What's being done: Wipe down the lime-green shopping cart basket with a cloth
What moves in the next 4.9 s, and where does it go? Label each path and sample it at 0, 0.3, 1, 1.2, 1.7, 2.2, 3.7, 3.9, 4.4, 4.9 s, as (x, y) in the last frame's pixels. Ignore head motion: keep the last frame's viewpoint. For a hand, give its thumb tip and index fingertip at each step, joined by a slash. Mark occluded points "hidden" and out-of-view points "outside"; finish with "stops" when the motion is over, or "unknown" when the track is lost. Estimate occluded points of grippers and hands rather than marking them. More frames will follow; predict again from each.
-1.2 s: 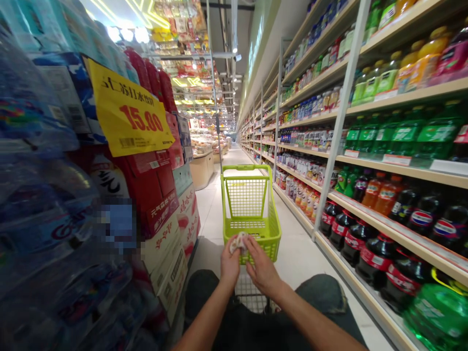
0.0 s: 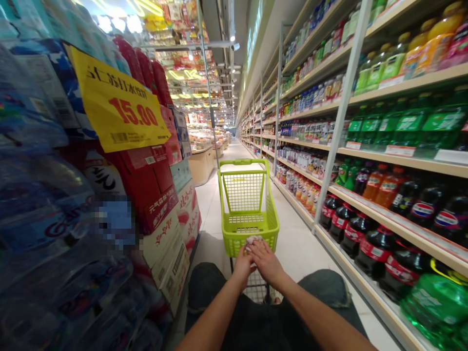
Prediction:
small white cloth: (253, 243) (256, 236) (265, 243) (262, 256) (274, 235) (254, 231) (267, 236) (272, 252) (268, 228) (278, 231)
left hand: (252, 259)/(251, 247) (255, 250)/(259, 249) (265, 250)/(268, 249) (267, 254)/(269, 254) (252, 261)/(254, 253) (234, 264)/(234, 249) (248, 261)/(252, 238) (247, 259)/(250, 235) (236, 251)/(235, 231) (245, 251)/(247, 235)
right hand: (256, 260)/(247, 255) (258, 249)/(249, 243) (272, 242)/(267, 227) (262, 268)/(257, 248) (274, 244)/(264, 239) (258, 253)/(248, 249) (272, 252)/(261, 247) (274, 252)/(263, 248) (277, 239)/(267, 231) (277, 234)/(266, 227)

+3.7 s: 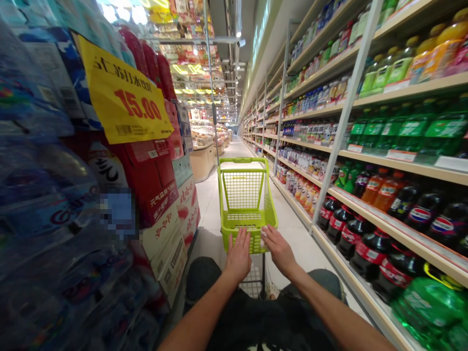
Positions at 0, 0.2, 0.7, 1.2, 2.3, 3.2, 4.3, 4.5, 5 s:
small white cloth: (265, 234) (270, 250) (267, 227) (276, 230) (260, 230) (274, 229) (264, 229) (265, 228) (283, 226)
left hand: (246, 258)/(250, 235) (245, 256)/(248, 233) (234, 247)/(234, 229) (243, 248)/(246, 233) (245, 248)/(244, 230) (246, 249)/(246, 230) (246, 248)/(244, 229) (246, 248)/(244, 229) (249, 248)/(248, 230)
right hand: (270, 250)/(259, 245) (272, 250)/(261, 245) (275, 238)/(266, 229) (275, 232)/(265, 225) (268, 238)/(257, 231) (273, 241)/(266, 231) (275, 238)/(264, 227) (268, 237)/(260, 225) (294, 231)/(284, 222)

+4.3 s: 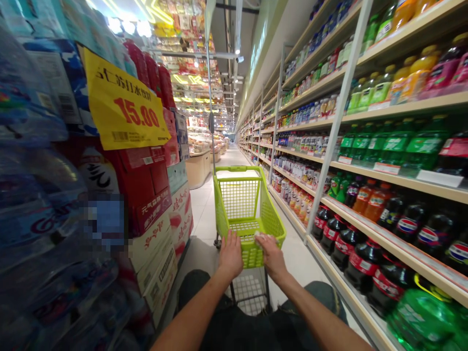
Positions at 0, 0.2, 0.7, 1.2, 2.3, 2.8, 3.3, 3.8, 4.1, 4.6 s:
small white cloth: (259, 238) (260, 237) (277, 235) (284, 234) (299, 232) (281, 235) (281, 225) (305, 233) (265, 228) (255, 227)
left hand: (240, 258)/(239, 238) (240, 258)/(238, 238) (243, 258)/(243, 239) (240, 252)/(243, 236) (272, 250)/(277, 235) (259, 244)/(265, 224) (247, 237)/(253, 220) (240, 235)/(247, 219) (239, 235)/(244, 217) (227, 230)/(233, 215)
right hand: (270, 247)/(258, 235) (263, 246)/(254, 233) (289, 240)/(278, 231) (285, 242)/(276, 232) (307, 240)/(297, 229) (295, 245)/(285, 229) (283, 225)/(279, 219) (308, 235)/(301, 226) (279, 237)/(268, 223) (267, 233)/(258, 220)

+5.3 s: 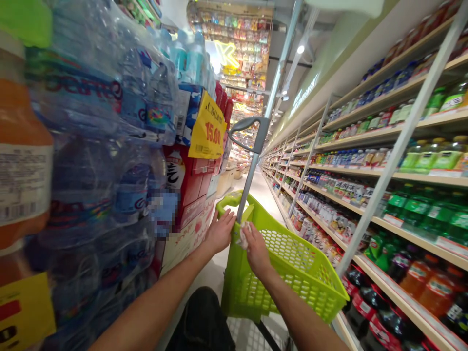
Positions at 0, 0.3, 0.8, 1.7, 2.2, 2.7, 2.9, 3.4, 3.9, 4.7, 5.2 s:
lime-green shopping cart: (273, 261) (272, 258) (271, 259) (271, 258) (271, 258) (275, 254) (275, 255) (273, 254) stops
small white cloth: (244, 236) (256, 162) (240, 189) (265, 284) (287, 285) (311, 278) (308, 298) (325, 298) (323, 300) (332, 304) (324, 282)
left hand: (230, 231)/(238, 217) (227, 226)/(233, 211) (224, 228)/(232, 212) (253, 256)/(263, 239) (270, 276)/(280, 260) (294, 288)/(300, 272) (296, 292)/(300, 274) (307, 302)/(312, 280) (323, 304)/(325, 302) (292, 283)/(295, 264) (284, 293)/(291, 273)
right hand: (248, 239)/(240, 226) (260, 173)/(253, 159) (245, 199)/(235, 190) (269, 280)/(261, 267) (296, 292)/(286, 275) (318, 299)/(307, 278) (320, 310)/(305, 289) (334, 317)/(319, 295) (329, 310)/(325, 288) (346, 321)/(329, 295) (337, 315)/(324, 285)

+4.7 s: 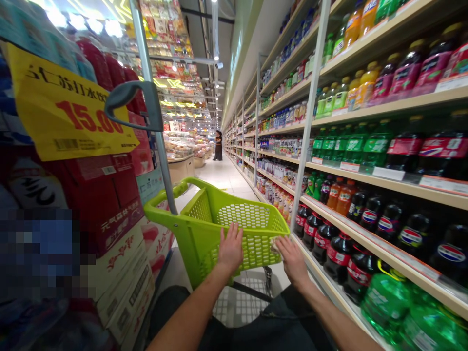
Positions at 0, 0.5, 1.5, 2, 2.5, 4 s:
small white cloth: (277, 245) (268, 232) (241, 240) (248, 223) (238, 227) (188, 247)
left hand: (240, 246)/(242, 229) (237, 257)/(241, 237) (242, 245)/(245, 243) (229, 236)/(232, 223) (212, 239)/(215, 221) (163, 255)/(171, 231)
right hand: (288, 252)/(275, 239) (280, 251)/(268, 234) (250, 248)/(241, 229) (251, 234)/(240, 227) (241, 238)/(231, 233) (189, 248)/(180, 243)

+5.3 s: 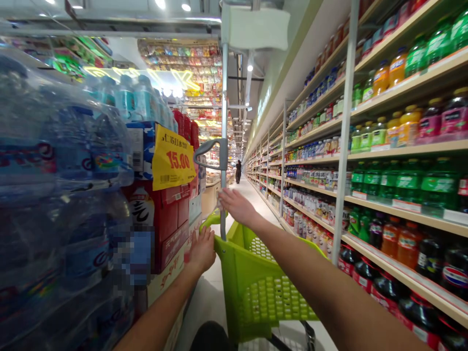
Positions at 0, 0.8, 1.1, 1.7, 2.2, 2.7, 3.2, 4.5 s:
lime-green shopping cart: (263, 273) (273, 266) (280, 266) (281, 263) (281, 261) (284, 262) (276, 258) (280, 259)
small white cloth: (222, 200) (287, 258) (259, 245) (283, 256) (268, 253) (272, 221) (291, 245) (297, 236)
left hand: (211, 249)/(215, 231) (233, 254)/(234, 233) (245, 257)/(247, 236) (246, 250)/(249, 236) (245, 244)/(244, 241) (270, 253)/(267, 248) (277, 254)/(270, 238) (284, 247)/(281, 229)
right hand: (224, 207)/(218, 203) (291, 261)/(278, 252) (268, 255)/(257, 240) (284, 259)/(273, 242) (277, 258)/(267, 239) (277, 235)/(264, 230) (298, 250)/(287, 235) (296, 239)/(292, 223)

